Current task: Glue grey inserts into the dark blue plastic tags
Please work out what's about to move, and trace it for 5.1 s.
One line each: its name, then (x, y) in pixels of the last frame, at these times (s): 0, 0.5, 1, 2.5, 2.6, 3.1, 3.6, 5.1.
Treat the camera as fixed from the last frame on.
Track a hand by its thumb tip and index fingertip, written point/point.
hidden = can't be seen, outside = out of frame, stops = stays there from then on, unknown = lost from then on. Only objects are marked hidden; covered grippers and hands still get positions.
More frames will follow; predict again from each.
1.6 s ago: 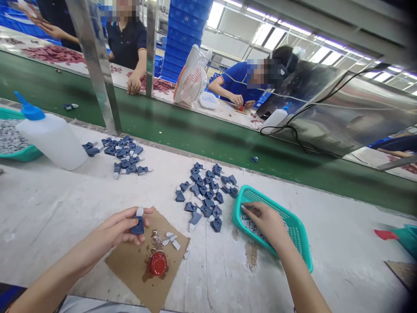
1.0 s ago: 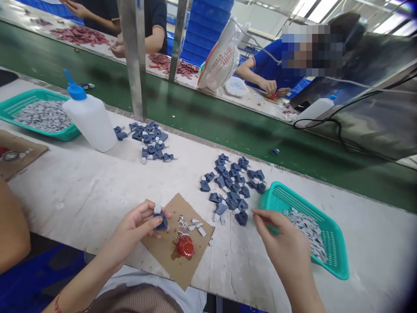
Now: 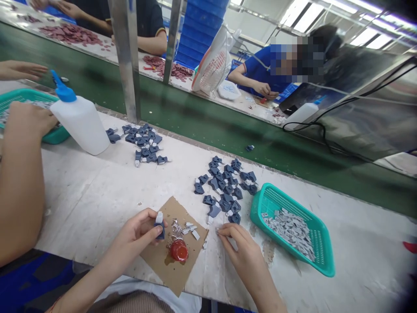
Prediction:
dark blue plastic tag: (160, 229) (213, 149) hidden (153, 217) (148, 222) (143, 227) (155, 232) (168, 242)
dark blue plastic tag: (250, 148) (250, 148) (243, 141) hidden hidden hidden hidden hidden
small grey insert: (218, 230) (221, 232) (232, 226) (186, 251) (184, 251) (182, 251) (180, 251) (175, 244)
left hand: (166, 223)/(161, 225) (220, 154)/(216, 157) (240, 144)/(236, 139) (161, 212)/(163, 216) (156, 218)/(159, 222) (148, 221)/(156, 221) (156, 230)/(160, 226) (171, 244)/(173, 237)
right hand: (224, 232)/(221, 237) (233, 247)/(216, 237) (234, 239)/(230, 229) (190, 253)/(186, 257) (188, 253)/(185, 257) (188, 256)/(182, 250) (183, 254)/(178, 253) (180, 247)/(177, 244)

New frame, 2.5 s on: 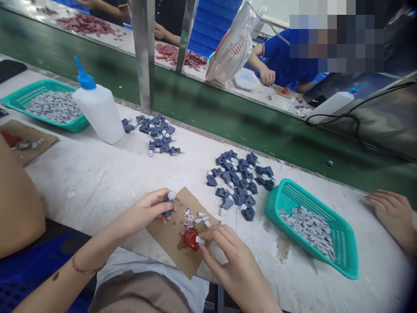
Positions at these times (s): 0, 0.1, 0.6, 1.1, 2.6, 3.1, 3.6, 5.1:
dark blue plastic tag: (169, 205) (166, 210) (164, 215) (176, 221) (191, 231) (197, 238) (201, 238) (173, 133)
small grey insert: (200, 240) (198, 239) (196, 240) (195, 239) (191, 232) (197, 239) (202, 239) hidden
left hand: (177, 201)/(178, 205) (172, 206)/(174, 210) (164, 209)/(171, 209) (172, 217)/(175, 215) (187, 231)/(188, 225) (193, 238)/(195, 231) (199, 239)/(199, 231) (193, 133)/(191, 128)
right hand: (204, 242)/(201, 246) (202, 242)/(199, 246) (202, 245)/(196, 239) (198, 242)/(192, 241) (196, 235)/(193, 232) (206, 226)/(193, 216) (203, 218)/(189, 218) unknown

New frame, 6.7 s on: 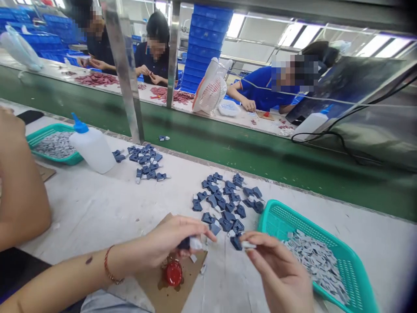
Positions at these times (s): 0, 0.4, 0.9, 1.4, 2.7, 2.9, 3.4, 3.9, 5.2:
dark blue plastic tag: (188, 243) (159, 278) (139, 273) (130, 244) (136, 251) (133, 251) (125, 251) (142, 246) hidden
small grey insert: (248, 245) (183, 261) (176, 266) (170, 270) (158, 260) (156, 260) (158, 264) hidden hidden
left hand: (211, 224)/(215, 240) (182, 253)/(178, 274) (166, 267)/(166, 283) (143, 245)/(154, 241) (156, 257)/(156, 250) (154, 257)/(154, 251) (156, 259)/(156, 251) (167, 254)/(171, 246) (194, 148)/(195, 146)
right hand: (250, 244)/(250, 241) (185, 263)/(181, 261) (168, 278)/(161, 272) (174, 273)/(170, 277) (161, 262)/(158, 267) (160, 261)/(157, 266) (167, 249)/(163, 239) (172, 244)/(162, 235) (267, 226)/(269, 229)

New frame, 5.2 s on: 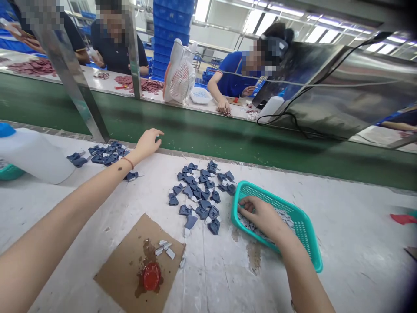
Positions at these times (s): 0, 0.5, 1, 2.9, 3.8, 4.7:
dark blue plastic tag: (173, 201) (173, 201) (169, 205) hidden (113, 284) (121, 281)
small grey insert: hidden hidden hidden (212, 251) (143, 279) (141, 273)
left hand: (164, 140)/(166, 137) (168, 199)/(176, 196) (165, 206)/(171, 203) unknown
right hand: (238, 206)/(240, 207) (240, 206)/(238, 207) (243, 207)/(240, 209) (214, 254)/(214, 254) (151, 279)/(141, 285) (149, 276)/(142, 284)

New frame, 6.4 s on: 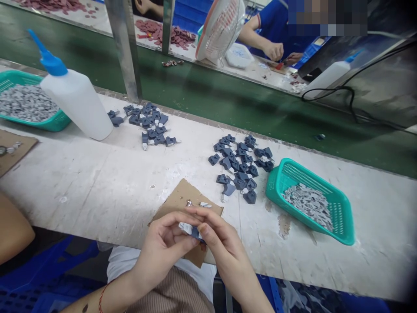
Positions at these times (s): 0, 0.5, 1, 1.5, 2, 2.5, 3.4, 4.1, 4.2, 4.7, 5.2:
dark blue plastic tag: (194, 232) (216, 226) (233, 158) (227, 93) (253, 84) stops
dark blue plastic tag: hidden hidden (230, 140) (230, 140) (230, 140) (229, 138) (206, 163) (188, 208) (185, 211) (182, 222) (180, 223)
small grey insert: hidden hidden hidden hidden hidden (300, 190) (258, 216) (257, 216) (257, 216) (203, 230) (200, 230)
left hand: (201, 235)/(199, 227) (218, 228)/(216, 221) (204, 162)/(200, 157) (202, 104)/(198, 101) (232, 130)/(230, 126) (237, 141)/(234, 138) (217, 162)/(211, 158) (194, 208)/(193, 205) (190, 210)/(190, 206) (182, 222)/(182, 218) (179, 226)/(180, 220)
right hand: (199, 221)/(185, 210) (222, 217)/(204, 207) (289, 188)/(281, 188) (286, 188)/(277, 188) (284, 187)/(281, 187) (304, 193)/(297, 193) (263, 222)/(257, 218) (260, 218)/(257, 218) (259, 218)/(256, 219) (209, 236)/(201, 230) (207, 239)/(201, 230)

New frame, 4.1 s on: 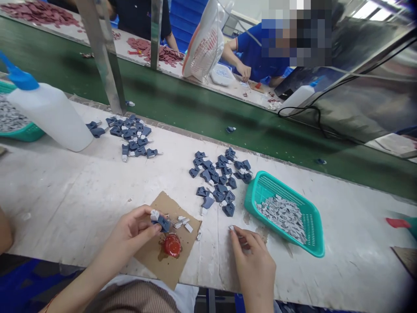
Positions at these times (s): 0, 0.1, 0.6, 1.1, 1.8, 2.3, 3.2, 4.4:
dark blue plastic tag: (162, 222) (159, 225) (155, 236) (153, 239) (157, 242) (158, 242) (161, 247) (160, 249)
small grey insert: (231, 228) (231, 229) (173, 245) (171, 246) (170, 251) (172, 249) (163, 249) (163, 250)
left hand: (164, 222)/(164, 219) (159, 225)/(161, 220) (151, 238)/(152, 233) (148, 242)/(150, 236) (152, 244)/(154, 236) (152, 244)/(154, 237) (158, 250)/(158, 243) (159, 251)/(158, 243)
right hand: (233, 230)/(232, 230) (232, 230)/(231, 231) (178, 252)/(171, 246) (177, 255)/(171, 246) (175, 256)/(169, 251) (175, 254)/(171, 250) (168, 251)/(164, 250) (167, 252)/(161, 248)

